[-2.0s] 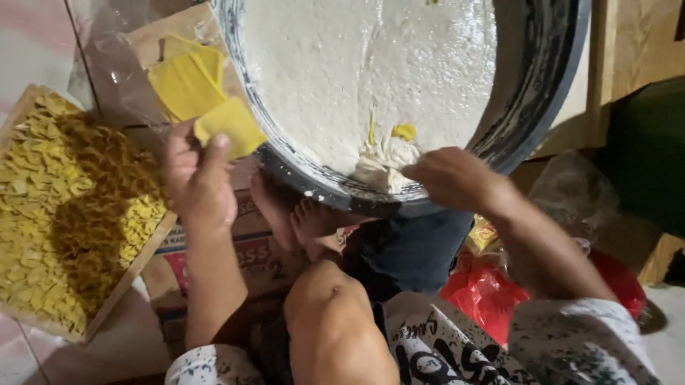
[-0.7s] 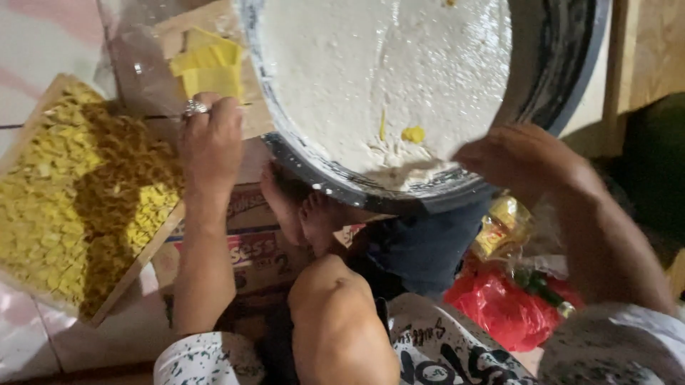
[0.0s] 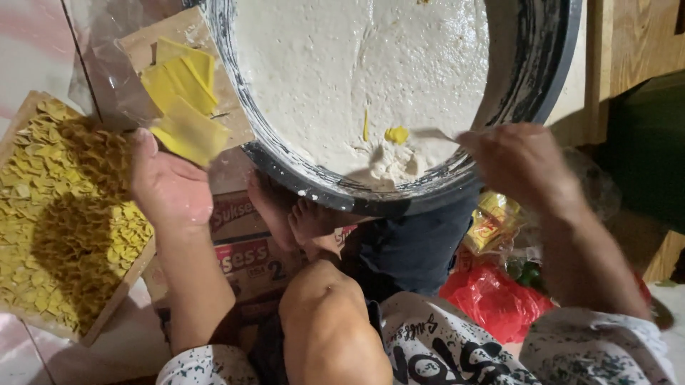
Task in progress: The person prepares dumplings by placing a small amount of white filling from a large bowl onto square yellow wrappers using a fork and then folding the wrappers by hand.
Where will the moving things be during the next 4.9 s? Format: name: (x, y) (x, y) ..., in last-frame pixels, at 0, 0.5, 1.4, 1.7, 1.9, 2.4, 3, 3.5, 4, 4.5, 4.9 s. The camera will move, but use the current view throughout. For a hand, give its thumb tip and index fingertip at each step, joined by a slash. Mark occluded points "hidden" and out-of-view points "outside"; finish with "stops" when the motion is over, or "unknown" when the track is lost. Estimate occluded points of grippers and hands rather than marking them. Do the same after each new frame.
metal fork: (454, 139) (421, 121) (419, 112) (423, 168) (415, 175) (413, 178) (382, 154) (404, 161) (424, 140) (442, 141) (445, 165)
yellow dumpling wrapper: (192, 133) (288, 159) (367, 183) (307, 178) (305, 166) (299, 168) (351, 139) (345, 135) (342, 149) (374, 172) (392, 180)
left hand: (145, 132)/(154, 123) (283, 159)/(262, 141) (358, 175)/(360, 163) (288, 166)/(291, 155) (285, 157)/(291, 143) (280, 159)/(288, 147) (315, 125)/(335, 110) (310, 127)/(326, 104) (308, 133)/(324, 117) (371, 213)/(364, 155) (387, 187)/(389, 176)
right hand: (477, 152)/(489, 167) (414, 153)/(405, 152) (427, 150)/(411, 127) (457, 173)/(436, 178) (447, 175)/(428, 185) (440, 182)/(424, 177) (390, 179)/(389, 160) (416, 184)/(405, 169) (404, 169)/(408, 146) (404, 168)/(410, 140) (401, 179)/(402, 171)

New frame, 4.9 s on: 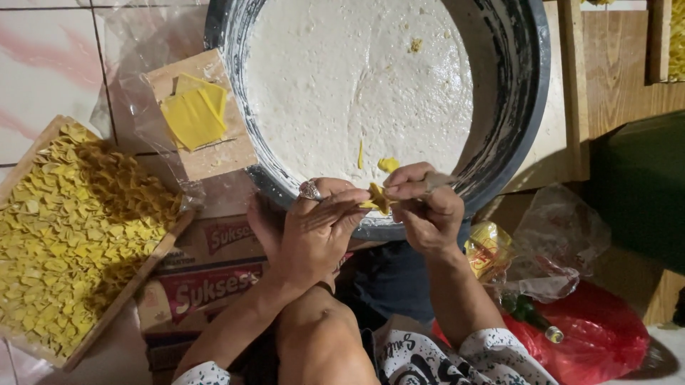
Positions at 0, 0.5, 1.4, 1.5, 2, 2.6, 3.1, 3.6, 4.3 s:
metal fork: (426, 187) (431, 192) (399, 169) (405, 165) (403, 167) (395, 170) (388, 175) (374, 177) (369, 174)
yellow dumpling wrapper: (378, 199) (359, 216) (103, 249) (113, 250) (204, 262) (180, 259) (98, 201) (19, 227) (148, 215)
left hand: (372, 204)/(374, 194) (357, 215)/(356, 216) (98, 253)/(91, 252) (111, 254)/(103, 254) (201, 266)/(196, 254) (172, 264)/(175, 257) (95, 204)/(93, 200) (17, 228)/(13, 225) (133, 214)/(132, 210)
right hand: (386, 199)/(388, 192) (366, 214)/(381, 182) (383, 198)/(387, 182) (388, 192)/(392, 172) (385, 195)/(387, 175) (384, 192)/(382, 180) (377, 197)/(378, 185) (381, 194)/(371, 185) (372, 195)/(370, 185)

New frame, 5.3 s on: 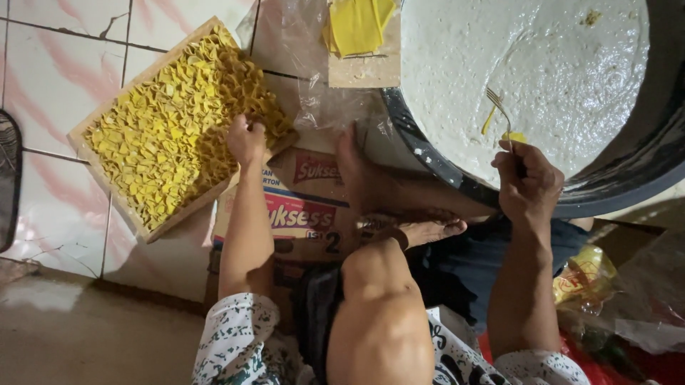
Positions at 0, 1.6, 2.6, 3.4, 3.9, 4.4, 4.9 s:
metal fork: (508, 127) hidden (538, 169) (580, 168) (558, 166) (573, 162) (559, 181)
wooden tray full of dumplings: (182, 128) (182, 128) (182, 128) (189, 129) (187, 77) outside outside
left hand: (255, 123)/(251, 127) (230, 113)/(220, 111) (384, 72)/(375, 37) (175, 224)/(120, 215) (171, 171)/(156, 167) (225, 63)/(197, 60) outside
right hand: (503, 151)/(505, 142) (600, 197)/(613, 195) (532, 183)/(534, 173) (555, 158)/(551, 151) (543, 153)/(544, 143) (548, 150)/(552, 147) (540, 168)/(545, 163)

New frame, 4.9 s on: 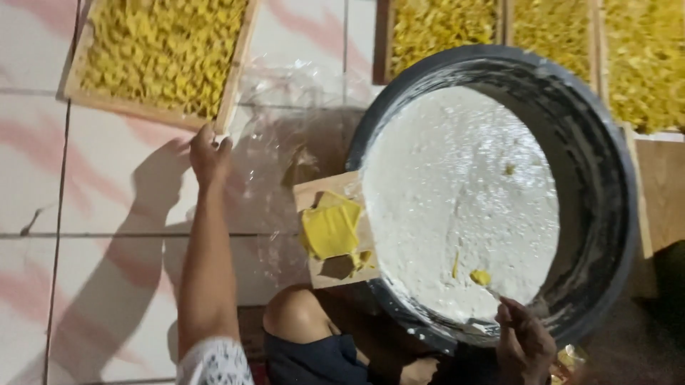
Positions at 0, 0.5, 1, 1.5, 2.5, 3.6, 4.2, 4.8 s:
metal fork: (526, 319) (567, 324) hidden hidden outside (597, 337) (584, 327) (572, 332)
wooden tray full of dumplings: (166, 37) (131, 350) stops
empty wooden tray: (639, 203) (639, 203) (602, 223) (627, 202) (472, 243) (191, 268) (182, 305) (182, 305)
left hand: (227, 144)/(213, 131) (349, 317)/(347, 317) outside outside outside (248, 329)/(237, 330) (352, 260)/(357, 249) (347, 262)/(358, 260)
right hand: (506, 307)/(508, 300) (553, 315)/(543, 299) (542, 284)/(555, 279) (591, 284)/(599, 288) (601, 362)/(597, 365) (569, 334)/(559, 330) (555, 335)/(548, 321) (549, 336)/(539, 324)

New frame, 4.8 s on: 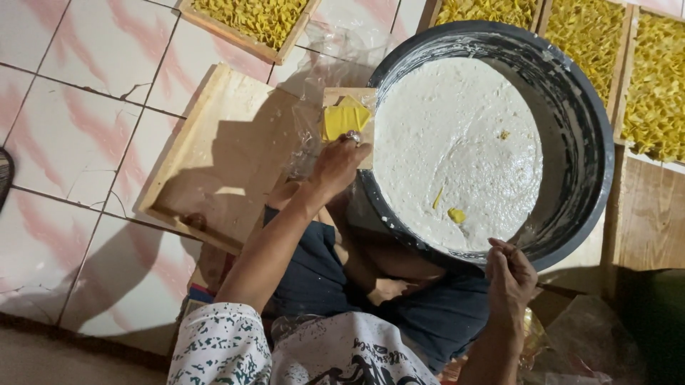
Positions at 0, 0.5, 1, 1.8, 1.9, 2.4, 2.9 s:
metal fork: (516, 248) (504, 239) (493, 230) (492, 228) (492, 228) (492, 227) (493, 233)
empty wooden tray: (227, 158) (227, 158) (227, 158) (229, 155) (233, 154) (243, 146) (243, 146)
left hand: (353, 153)/(362, 153) (288, 145)/(287, 147) (154, 203)/(166, 199) (175, 220)/(167, 218) (183, 220)/(174, 219) (239, 157)/(240, 151) (352, 137)/(348, 136)
right hand: (496, 248)/(492, 241) (494, 250)/(488, 249) (478, 244)/(470, 238) (470, 229)/(466, 230) (471, 229)/(468, 227) (473, 232)/(469, 227) (471, 239)/(469, 231)

